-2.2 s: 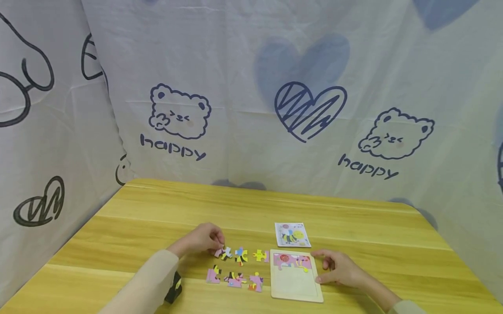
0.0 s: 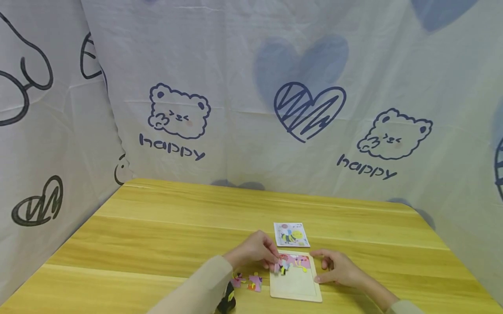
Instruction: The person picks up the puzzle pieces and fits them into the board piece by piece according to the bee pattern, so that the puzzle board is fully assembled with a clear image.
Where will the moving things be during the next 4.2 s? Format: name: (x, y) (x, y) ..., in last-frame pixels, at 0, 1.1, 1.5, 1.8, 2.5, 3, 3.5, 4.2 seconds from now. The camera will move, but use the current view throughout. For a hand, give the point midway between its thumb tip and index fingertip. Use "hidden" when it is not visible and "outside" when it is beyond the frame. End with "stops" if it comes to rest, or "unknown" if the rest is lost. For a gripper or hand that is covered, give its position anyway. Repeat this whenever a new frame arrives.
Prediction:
left hand: (275, 255) (275, 265) (275, 266) (279, 263) (277, 265) (276, 265) (272, 254) (251, 240)

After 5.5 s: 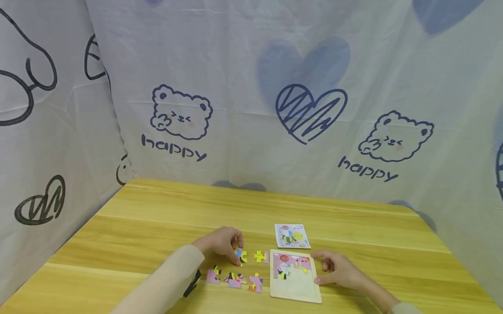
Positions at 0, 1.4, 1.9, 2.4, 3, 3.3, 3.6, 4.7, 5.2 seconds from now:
blue and yellow striped puzzle piece: (241, 256) (248, 249) (266, 252) (280, 256) (291, 265) (294, 270) stops
left hand: (240, 251) (246, 237) (262, 239) (275, 242) (285, 250) (287, 255) (287, 258) (287, 266) (287, 267)

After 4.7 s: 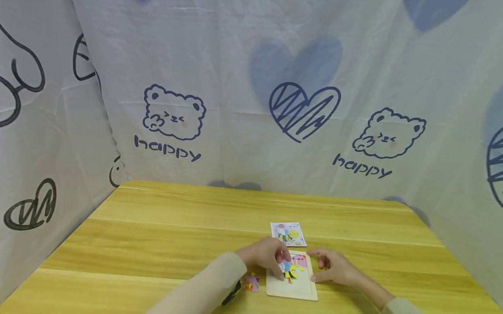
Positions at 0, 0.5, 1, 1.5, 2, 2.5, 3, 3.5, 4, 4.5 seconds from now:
left hand: (283, 264) (284, 265) (284, 265) (284, 265) (280, 251) (268, 243) (258, 243) (254, 247) stops

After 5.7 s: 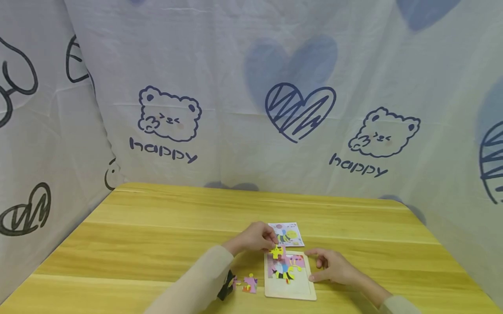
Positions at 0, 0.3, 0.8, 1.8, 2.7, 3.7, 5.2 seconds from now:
yellow and pink bee face puzzle piece: (278, 251) (287, 256) (298, 264) (298, 273) stops
left hand: (272, 241) (280, 245) (291, 253) (291, 261) (291, 267) stops

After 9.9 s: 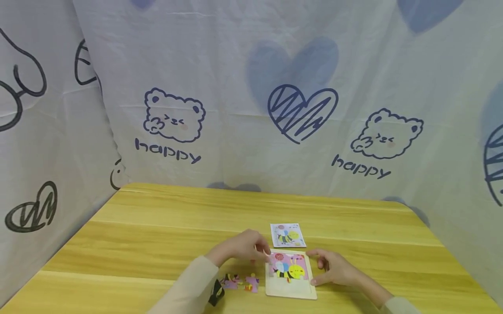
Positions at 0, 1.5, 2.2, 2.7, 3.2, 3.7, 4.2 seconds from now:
pink corner puzzle piece with bee tail: (209, 273) (209, 273) (211, 275) (210, 275) (213, 269) (229, 262) (252, 260)
left hand: (266, 253) (217, 257) (213, 269) (211, 268) (214, 254) (229, 248) (250, 246)

